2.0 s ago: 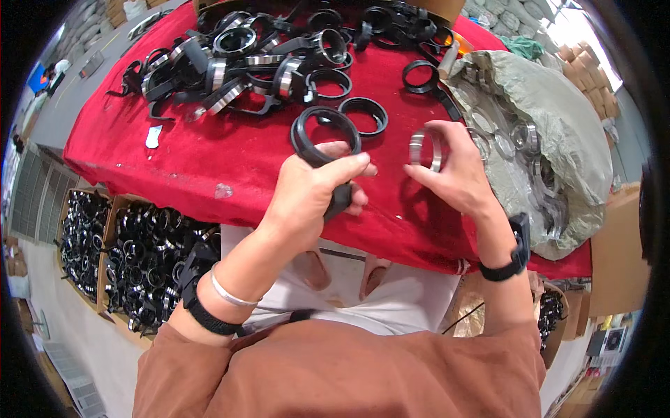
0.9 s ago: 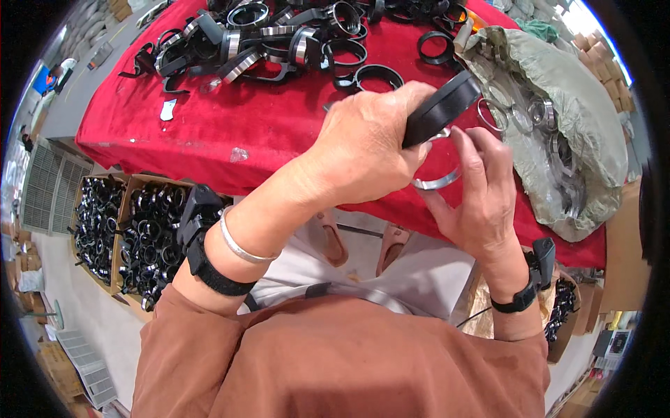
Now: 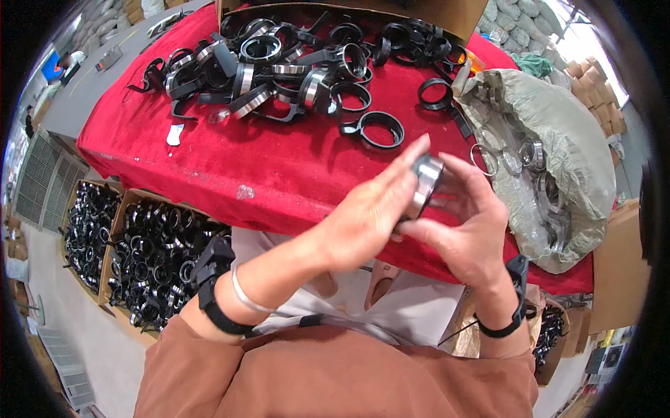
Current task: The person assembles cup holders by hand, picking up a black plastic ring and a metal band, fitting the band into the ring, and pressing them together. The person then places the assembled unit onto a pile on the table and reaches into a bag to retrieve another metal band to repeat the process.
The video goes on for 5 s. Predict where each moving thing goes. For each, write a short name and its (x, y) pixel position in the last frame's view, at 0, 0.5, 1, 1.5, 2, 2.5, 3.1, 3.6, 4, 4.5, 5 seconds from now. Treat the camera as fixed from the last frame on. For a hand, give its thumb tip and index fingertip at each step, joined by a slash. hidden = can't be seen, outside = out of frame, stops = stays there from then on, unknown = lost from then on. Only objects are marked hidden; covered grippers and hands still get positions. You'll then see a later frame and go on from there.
black plastic holder ring: (416, 186) (329, 48) (299, 40) stops
silver metal band: (427, 186) (337, 47) (304, 47) stops
black plastic holder ring: (434, 94) (434, 94) (429, 100) (426, 145) (399, 162) (405, 173) (420, 153) (413, 166) (410, 175) (394, 150) (351, 100)
silver metal band: (484, 160) (484, 160) (484, 160) (484, 160) (480, 159) (499, 170) (451, 191) (459, 189) (423, 179) (409, 152) (353, 103)
left hand: (415, 174)/(418, 137) (324, 76)/(334, 18) (442, 158)/(427, 162) (421, 152)/(426, 168) (383, 169)/(389, 163) (393, 181)/(391, 174) (427, 179)/(424, 159) (393, 149)/(396, 139) (407, 178)/(409, 140) (402, 198)/(389, 143) (357, 184)/(377, 129)
right hand: (403, 225)/(437, 160) (439, 146)/(451, 127) (464, 118)/(472, 117) (474, 168)/(509, 154) (479, 176)/(492, 144) (476, 185)/(512, 157) (443, 216)/(471, 173) (450, 219)/(476, 161) (419, 218)/(443, 151) (400, 207)/(425, 142) (374, 106)/(374, 121)

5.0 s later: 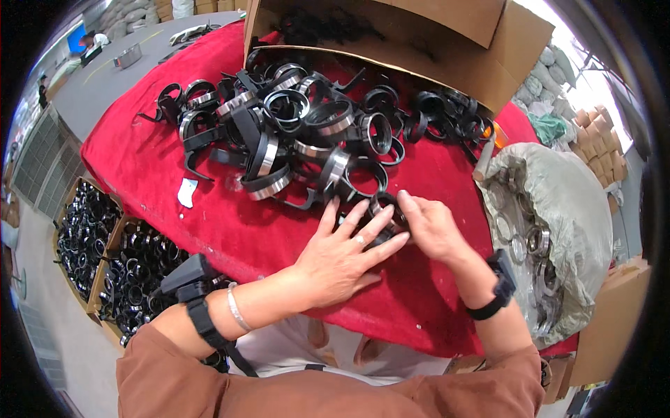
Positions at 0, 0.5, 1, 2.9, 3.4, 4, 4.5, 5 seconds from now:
black plastic holder ring: (387, 212) (396, 196) stops
silver metal band: (389, 215) (395, 201) stops
left hand: (373, 279)/(404, 236) (369, 279)/(389, 242) (371, 277)/(393, 241) (542, 367)/(534, 217) (482, 398)/(511, 304) (458, 411)/(492, 325) (454, 400)/(485, 313) (444, 404)/(478, 322)
right hand: (402, 199)/(397, 210) (381, 98)/(359, 73) (440, 138)/(437, 137) unknown

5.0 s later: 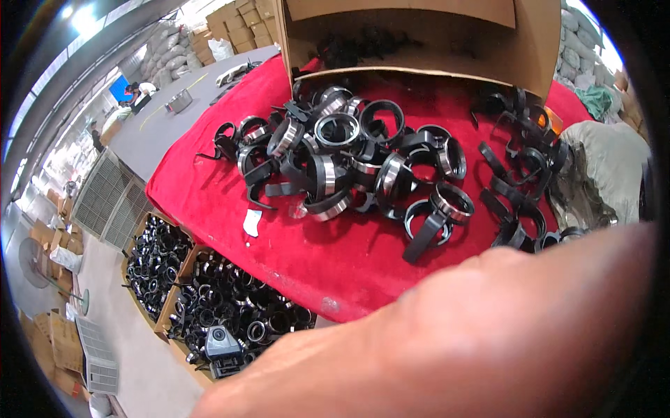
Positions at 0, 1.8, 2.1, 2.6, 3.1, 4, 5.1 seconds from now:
black plastic holder ring: hidden (585, 286) (585, 286) (585, 286) (575, 283) (570, 300) (560, 329)
silver metal band: hidden (593, 247) (593, 247) (593, 247) (593, 247) (572, 288) (507, 365)
black plastic holder ring: hidden (517, 246) (517, 246) (500, 203) stops
left hand: outside/(536, 338) outside/(244, 322) (480, 283)/(478, 244) (488, 224)/(473, 197) (525, 316)/(519, 305) (527, 313)/(521, 309) (519, 345)/(519, 333)

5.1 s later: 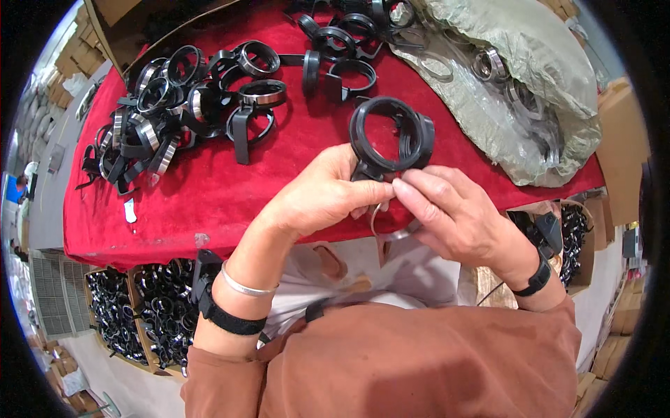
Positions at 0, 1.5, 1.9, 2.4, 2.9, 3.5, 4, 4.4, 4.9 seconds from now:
black plastic holder ring: (386, 134) (359, 196) (344, 206) (263, 104) (215, 47) stops
silver metal band: (396, 217) (371, 194) (348, 203) (268, 110) (214, 50) stops
black plastic holder ring: (423, 139) (423, 139) (423, 139) (432, 138) (364, 189) (328, 176) (340, 190) (344, 188) (351, 218)
silver metal band: (435, 67) (435, 67) (435, 67) (435, 67) (435, 67) (424, 139) (419, 146) (362, 189) (361, 219)
left hand: (398, 190)/(395, 179) (347, 209)/(353, 181) (310, 210)/(330, 203) (252, 74)/(224, 20) (386, 234)/(380, 200) (336, 215)/(336, 186) (307, 199)/(321, 175) (316, 198)/(324, 164) (341, 235)/(340, 201)
right hand: (426, 223)/(401, 181) (385, 183)/(374, 175) (378, 183)/(356, 198) (422, 147)/(440, 114) (432, 67)/(460, 55) (439, 151)/(413, 107) (422, 171)/(415, 121) (377, 221)/(351, 142) (362, 213)/(352, 161)

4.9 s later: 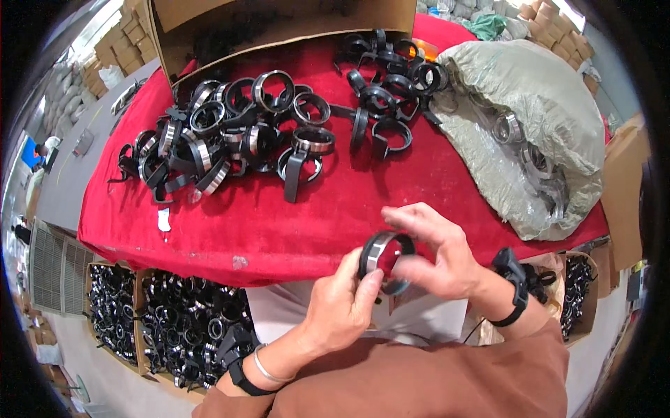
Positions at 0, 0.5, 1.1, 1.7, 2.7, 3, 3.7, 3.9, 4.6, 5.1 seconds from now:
black plastic holder ring: (381, 260) (281, 110) (287, 116) stops
silver metal band: (390, 262) (279, 104) (288, 114) stops
black plastic holder ring: (359, 131) (361, 132) (400, 168) (357, 171) (375, 180) (357, 185) (371, 221) (372, 230) (390, 273) (251, 98)
silver metal band: (445, 100) (445, 100) (445, 100) (448, 107) (415, 222) (399, 229) (405, 230) (390, 233) (398, 271) (242, 96)
black plastic holder ring: (392, 135) (413, 158) (439, 192) (430, 162) stops
left hand: (374, 274)/(374, 246) (267, 119)/(247, 98) (394, 194)/(387, 166) (362, 192)/(366, 181) (392, 221)/(385, 191) (366, 229)/(371, 197) (351, 224)/(360, 198) (366, 240)/(367, 206) (394, 296)/(383, 280) (246, 112)/(236, 130)
right hand: (395, 257)/(390, 214) (360, 160)/(362, 106) (435, 163)/(437, 144) (451, 113)/(456, 111) (429, 242)/(417, 198) (417, 245)/(406, 211) (413, 256)/(413, 190) (398, 262)/(392, 199) (403, 209)/(394, 241) (424, 191)/(425, 181)

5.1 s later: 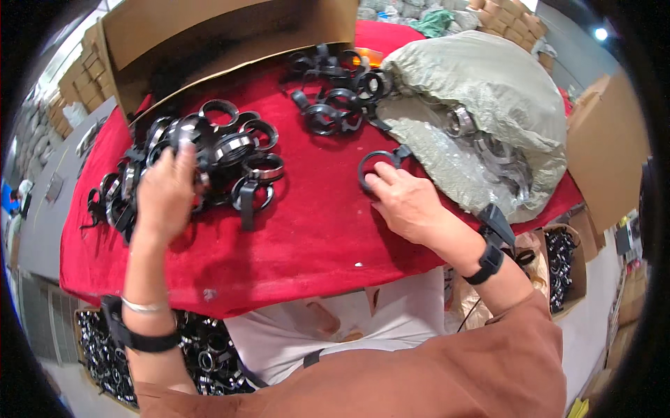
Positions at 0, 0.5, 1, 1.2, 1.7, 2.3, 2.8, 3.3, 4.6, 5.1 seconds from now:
black plastic holder ring: (196, 136) (204, 124) stops
silver metal band: (187, 136) (211, 126) stops
black plastic holder ring: (379, 172) (322, 200) (332, 225) (333, 222) (318, 212) (311, 174) (272, 172) (358, 215) (318, 205) (334, 203)
bunch of silver metal bands: (460, 121) (460, 121) (420, 119) (406, 133) stops
silver metal band: hidden hidden hidden hidden (370, 144) (370, 144) (360, 137) (374, 256) (366, 232) (346, 207)
silver metal band: hidden hidden hidden (404, 163) (334, 190) (334, 190) (334, 190) (334, 190) (334, 190) hidden
silver metal band: hidden hidden hidden hidden (402, 189) (431, 167) (430, 173) (430, 180) stops
left hand: (192, 152)/(187, 169) (352, 225)/(332, 186) (328, 235)/(321, 191) (333, 232)/(320, 193) (330, 226)/(311, 190) (346, 194)/(342, 191) (316, 180)/(311, 183) (351, 232)/(347, 197) (347, 225)/(344, 201) (295, 196)/(312, 170)
right hand: (375, 200)/(375, 190) (365, 202)/(361, 186) (429, 131)/(435, 122) (421, 121)/(424, 123) (410, 166)/(416, 154) (431, 189)/(430, 177) (371, 154)/(372, 152) (394, 252)/(383, 239) (382, 249)/(369, 208) (360, 237)/(356, 170)

